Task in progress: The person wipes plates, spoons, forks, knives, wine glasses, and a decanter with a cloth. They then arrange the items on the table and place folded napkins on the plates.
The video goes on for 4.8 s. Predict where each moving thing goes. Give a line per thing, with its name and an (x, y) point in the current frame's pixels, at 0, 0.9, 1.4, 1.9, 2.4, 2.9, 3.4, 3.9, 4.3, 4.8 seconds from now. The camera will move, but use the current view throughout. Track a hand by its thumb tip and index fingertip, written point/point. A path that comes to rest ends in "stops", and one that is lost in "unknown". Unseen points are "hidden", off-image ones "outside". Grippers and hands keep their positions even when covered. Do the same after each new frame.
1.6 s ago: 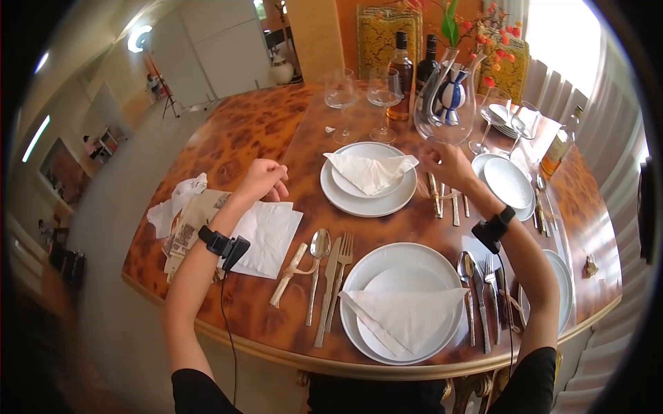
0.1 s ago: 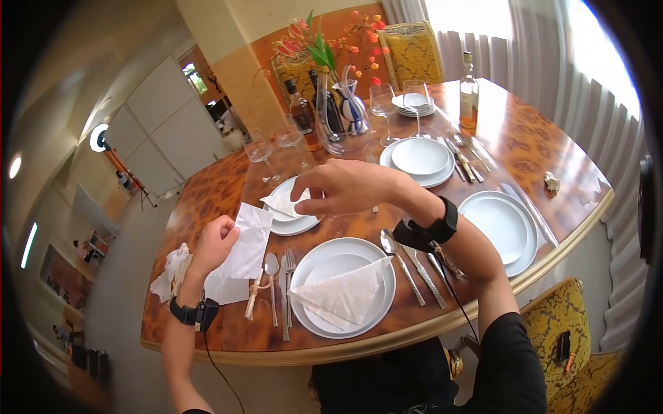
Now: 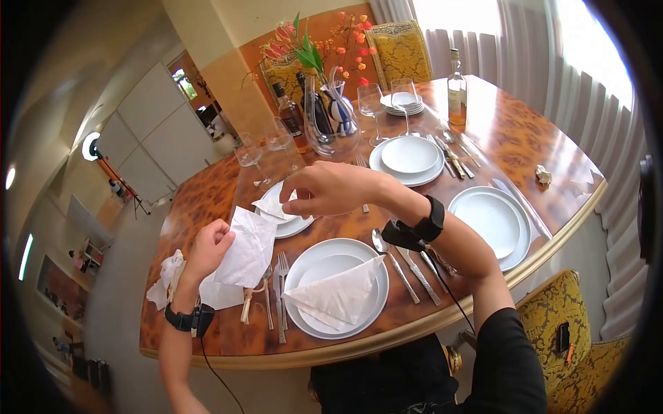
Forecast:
white paper napkin: (248, 248) (366, 203) (345, 230) (356, 252) (428, 226) (475, 247) (507, 227) (494, 227) (479, 230) (479, 230)
left hand: (233, 233)/(228, 237) (284, 170)/(327, 175) (313, 235)/(320, 226) (309, 241)/(320, 234) (365, 228)/(378, 217) (466, 241)/(469, 237) (483, 192)/(481, 197) (462, 206)/(464, 194) (438, 189)/(428, 185) (312, 203)/(308, 205)
right hand: (290, 210)/(290, 201) (380, 185)/(374, 183) (397, 170)/(388, 180) (414, 212)/(405, 215) (489, 216)/(479, 216) (498, 249)/(474, 215) (517, 233)/(505, 226) (524, 221)/(524, 223) (540, 206)/(548, 205) (544, 236)/(543, 238)

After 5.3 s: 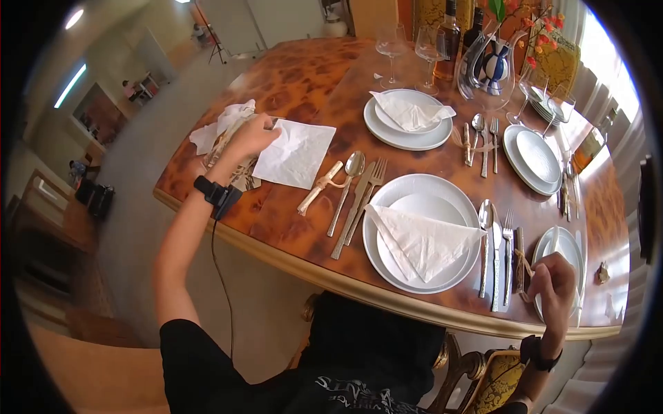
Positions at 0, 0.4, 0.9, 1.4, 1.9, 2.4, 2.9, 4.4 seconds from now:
white paper napkin: (295, 153) (297, 156) (486, 171) (524, 201) (550, 211) (531, 195) (523, 194) (522, 185)
left hand: (280, 129)/(271, 125) (279, 151)/(275, 150) (464, 145)/(466, 146) (504, 156)/(500, 162) (497, 178)/(496, 175) (491, 202)/(498, 187) (481, 155)/(490, 158) (492, 200)/(489, 166)
right hand: (540, 265)/(536, 275) (470, 218)/(468, 227) (501, 192)/(505, 141) (561, 207)/(551, 210) (561, 202)/(551, 208) (579, 190)/(566, 194) (574, 221)/(566, 217) (519, 201)/(515, 181)

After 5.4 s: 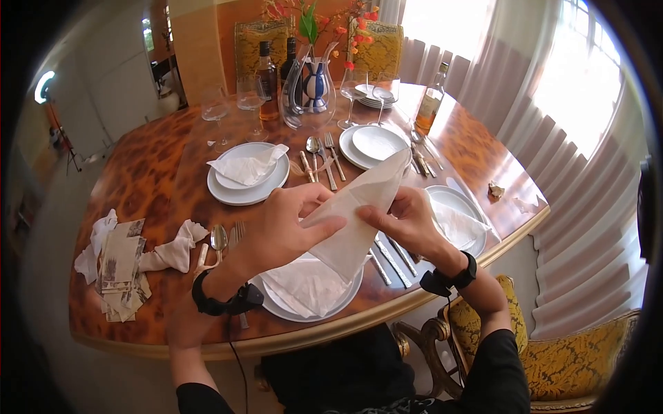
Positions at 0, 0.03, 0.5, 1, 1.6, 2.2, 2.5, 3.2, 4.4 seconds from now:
white paper napkin: (358, 212) (359, 211) (378, 131) (381, 142) stops
left hand: (342, 217)/(333, 210) (342, 218)/(333, 212) (307, 180)/(307, 186) (216, 136)/(227, 143) (198, 172)/(215, 180) (137, 159)/(163, 163) (138, 162)/(162, 166) (136, 158)/(161, 169) (239, 411)/(265, 395)
right hand: (364, 212)/(354, 198) (364, 213)/(353, 200) (391, 124)/(383, 123) (383, 133)/(389, 129) (401, 143)/(403, 137) (391, 145)/(392, 138) (370, 148)/(379, 137) (375, 148)/(377, 143) (444, 218)/(441, 200)

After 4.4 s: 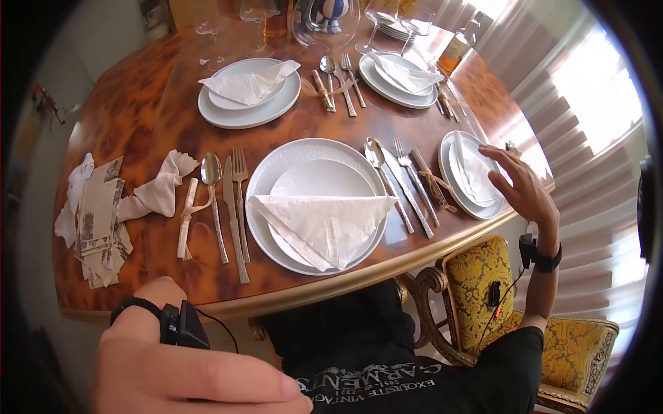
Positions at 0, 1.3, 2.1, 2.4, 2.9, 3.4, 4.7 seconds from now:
beige wiping cloth: (159, 188) (159, 188) (159, 188) (159, 188) (159, 188) (159, 188) (38, 137)
left hand: outside outside/(364, 370) outside (387, 395)/(387, 340) (352, 365)/(346, 323) unknown
right hand: (489, 172)/(484, 151) (419, 241)/(410, 215) (432, 224)/(432, 201) (426, 228)/(425, 204) (424, 226)/(426, 201) (469, 156)/(452, 135) (400, 72)/(391, 77)

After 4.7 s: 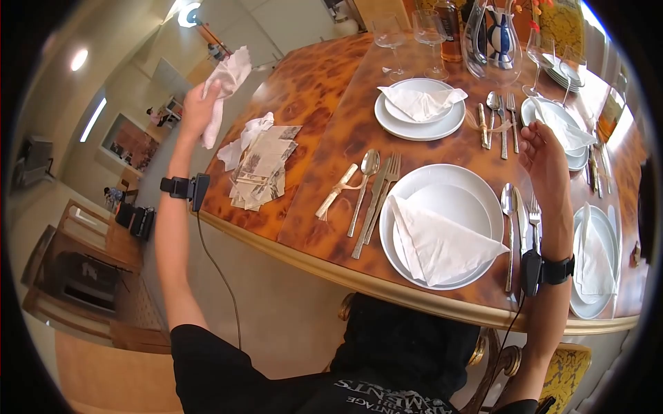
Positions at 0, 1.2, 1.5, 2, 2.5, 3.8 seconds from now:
beige wiping cloth: (224, 88) (296, 143) stops
left hand: (219, 82)/(219, 90) (359, 189)/(362, 179) (394, 283)/(424, 243) (391, 263)/(417, 220) (379, 244)/(398, 196) (380, 131)/(386, 131)
right hand: (539, 122)/(531, 126) (536, 127)/(528, 131) (489, 169)/(491, 169) (479, 173)/(477, 172) (488, 169)/(488, 167) (529, 181)/(520, 184)

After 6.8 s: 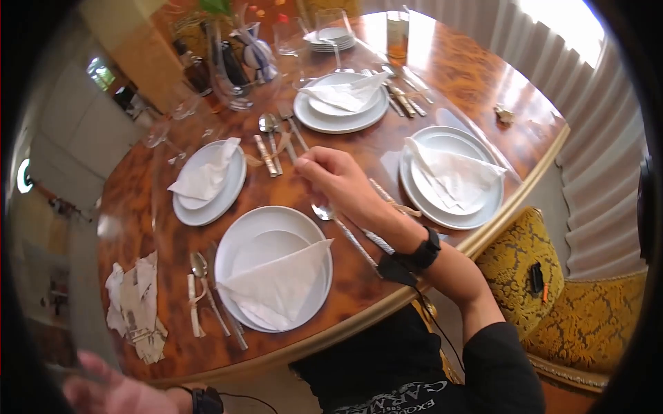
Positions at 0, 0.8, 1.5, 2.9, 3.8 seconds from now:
beige wiping cloth: (144, 279) hidden hidden (145, 271) (118, 147)
clear wine glass: (157, 137) (156, 131) (119, 137) (116, 368) (149, 213)

